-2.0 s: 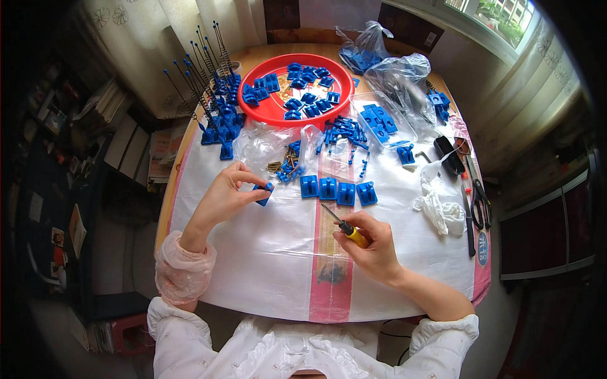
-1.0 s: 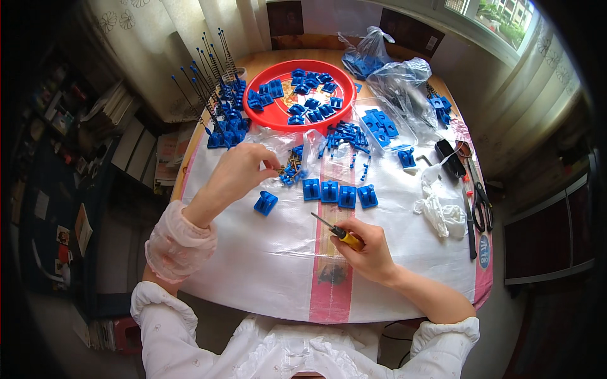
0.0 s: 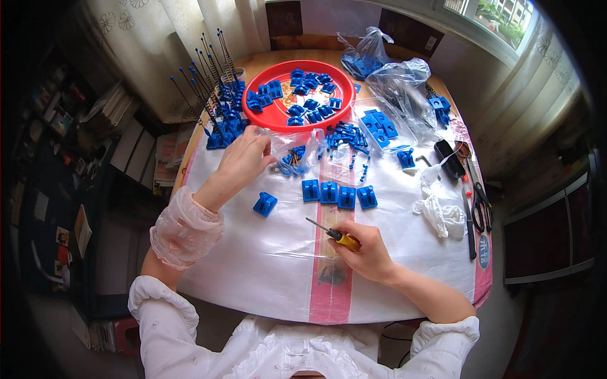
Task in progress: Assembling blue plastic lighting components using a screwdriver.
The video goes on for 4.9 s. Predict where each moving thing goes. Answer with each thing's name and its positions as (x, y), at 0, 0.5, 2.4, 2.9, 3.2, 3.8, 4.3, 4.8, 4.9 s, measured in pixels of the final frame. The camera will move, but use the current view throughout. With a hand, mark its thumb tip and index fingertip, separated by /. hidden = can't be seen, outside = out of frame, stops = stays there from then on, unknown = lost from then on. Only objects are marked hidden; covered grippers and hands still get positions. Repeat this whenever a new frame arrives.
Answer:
blue plastic bracket: (310, 190) (310, 190) (310, 190) (310, 190) (310, 190) (310, 190) (312, 188) (326, 250) (325, 251)
clear plastic bag of screws and blue bits: (292, 153) (296, 147) (285, 139) (279, 139) stops
left hand: (272, 156)/(265, 150) (302, 175)/(295, 146) (310, 157)/(327, 144) (292, 156)/(295, 155) (304, 158)/(310, 154) (301, 168)/(303, 161) (311, 188)/(312, 180) (326, 251)/(327, 241) (324, 252)/(329, 240)

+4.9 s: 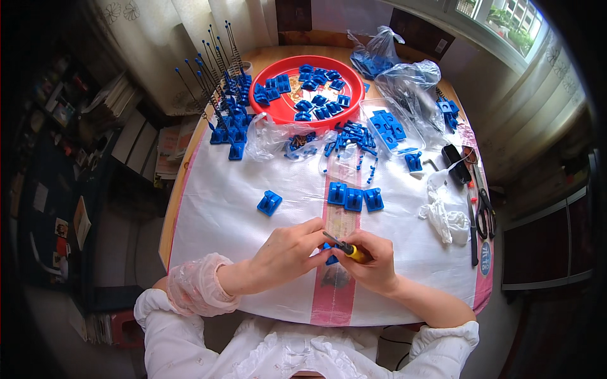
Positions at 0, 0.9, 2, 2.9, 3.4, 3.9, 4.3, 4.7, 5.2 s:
yellow and black screwdriver: (346, 248) (351, 240) (349, 239) (349, 238) (356, 235) (354, 223) stops
blue plastic bracket: (269, 202) (271, 179) stops
blue plastic bracket: (329, 253) (333, 245) (332, 244) (333, 242) (337, 242) (324, 220) (314, 205) (315, 205) (317, 211)
left hand: (329, 254)/(334, 242) (268, 176)/(269, 171) (268, 178)/(268, 174) (267, 188)/(268, 163) (339, 248)/(349, 234) (322, 222)/(335, 208) (309, 202)/(314, 193) (315, 204)/(316, 198) (319, 211)/(317, 206)
right hand: (335, 252)/(341, 243) (339, 245)/(346, 242) (337, 245)/(345, 240) (339, 243)/(345, 239) (345, 239)/(349, 230) (352, 229)/(361, 218) (356, 229)/(360, 220) (358, 226)/(361, 215) (357, 229)/(357, 214)

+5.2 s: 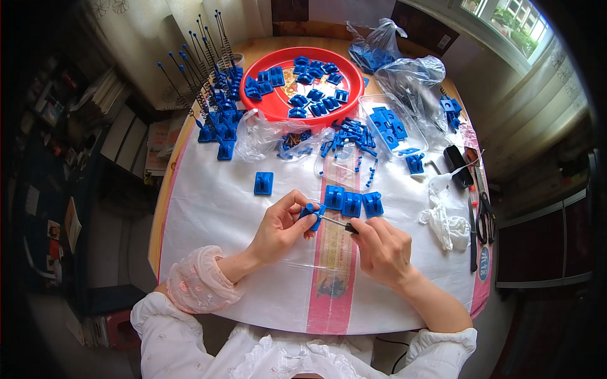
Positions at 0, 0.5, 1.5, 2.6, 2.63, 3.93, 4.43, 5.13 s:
right hand: (355, 237)/(356, 221) (353, 238)/(354, 226) (356, 233)/(365, 229) stops

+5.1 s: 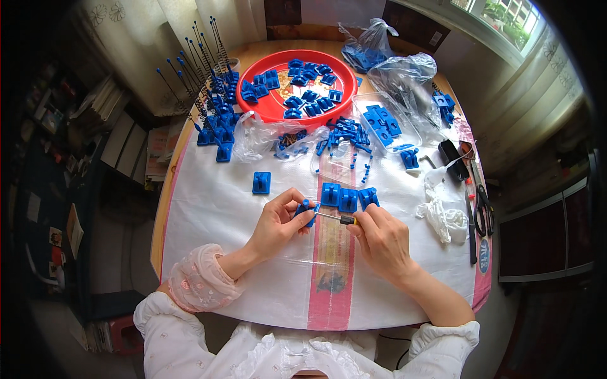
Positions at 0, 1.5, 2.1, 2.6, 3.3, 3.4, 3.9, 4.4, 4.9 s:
blue plastic bracket: (307, 212) (307, 212) (306, 212) (307, 212) (308, 216) (307, 216) (307, 213) (307, 204) (336, 236)
left hand: (313, 213)/(308, 210) (315, 213)/(310, 209) (314, 212)/(308, 209) (314, 212)/(310, 208) (316, 217)/(313, 212) (316, 216)/(313, 211) (315, 215)/(311, 210) (313, 209)/(314, 201) (335, 250)/(341, 228)
right hand: (352, 225)/(364, 226) (347, 232)/(358, 226) (351, 229)/(356, 221) (347, 234)/(357, 226) (353, 229)/(356, 228) (351, 231)/(356, 230) (351, 230)/(362, 224) (356, 220)/(361, 222) (341, 239)/(346, 225)

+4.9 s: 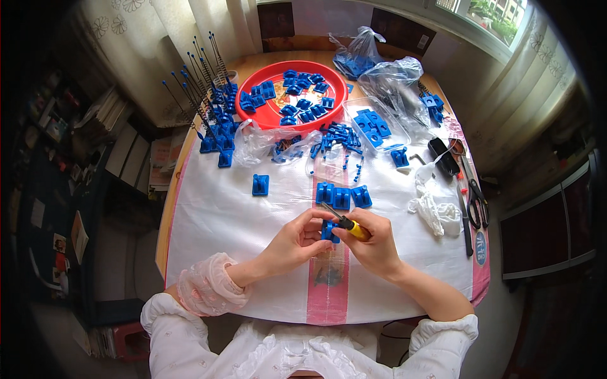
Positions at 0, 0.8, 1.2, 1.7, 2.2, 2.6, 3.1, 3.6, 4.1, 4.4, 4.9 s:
yellow and black screwdriver: (346, 224) (343, 226) (342, 226) (342, 228) (342, 230) (339, 237) (339, 233) (368, 206) (362, 208) (360, 210) (356, 213)
blue plastic bracket: (330, 231) (329, 235) (329, 235) (328, 236) (329, 239) (330, 241) (329, 239) (316, 211) (270, 184) (285, 189) (283, 191)
left hand: (330, 245)/(335, 223) (328, 246)/(333, 230) (328, 247)/(334, 230) (328, 247)/(333, 232) (329, 246)/(334, 232) (329, 243)/(333, 230) (328, 240)/(333, 228) (315, 214)/(320, 201) (275, 176)/(272, 172) (284, 189)/(282, 182) (279, 185)/(281, 179)
right hand: (335, 233)/(339, 220) (334, 236)/(342, 231) (334, 237)/(343, 233) (333, 238)/(342, 232) (334, 238)/(340, 231) (335, 239)/(335, 228) (337, 237)/(334, 222) (354, 212)/(356, 199) (352, 216)/(350, 203) (351, 218)/(350, 207) (347, 217)/(345, 212)

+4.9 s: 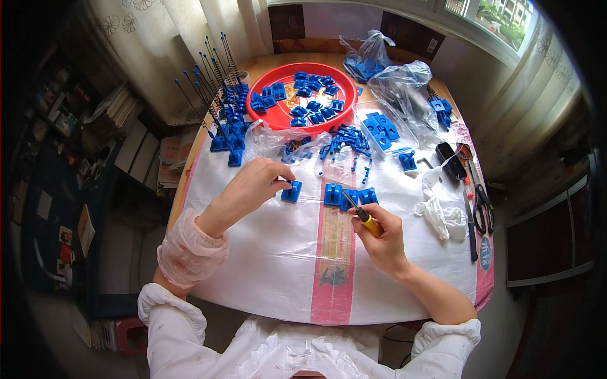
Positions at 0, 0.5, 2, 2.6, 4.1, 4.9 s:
yellow and black screwdriver: (362, 214) (360, 215) (360, 215) (370, 210) (343, 221) (343, 222)
blue plastic bracket: (291, 191) (292, 192) (281, 186) hidden (280, 184) (280, 184)
blue plastic bracket: (332, 194) (332, 194) (332, 194) (332, 194) (310, 208) (312, 207)
left hand: (288, 185)/(290, 180) (290, 183)/(291, 181) (279, 175)/(281, 172) (317, 187)/(320, 170) (304, 205)/(312, 200) (305, 206)/(313, 197)
right hand: (354, 218)/(352, 213) (354, 224)/(354, 216) (353, 224)/(353, 217) (360, 217)/(358, 210) (351, 232)/(353, 218) (354, 230)/(353, 219)

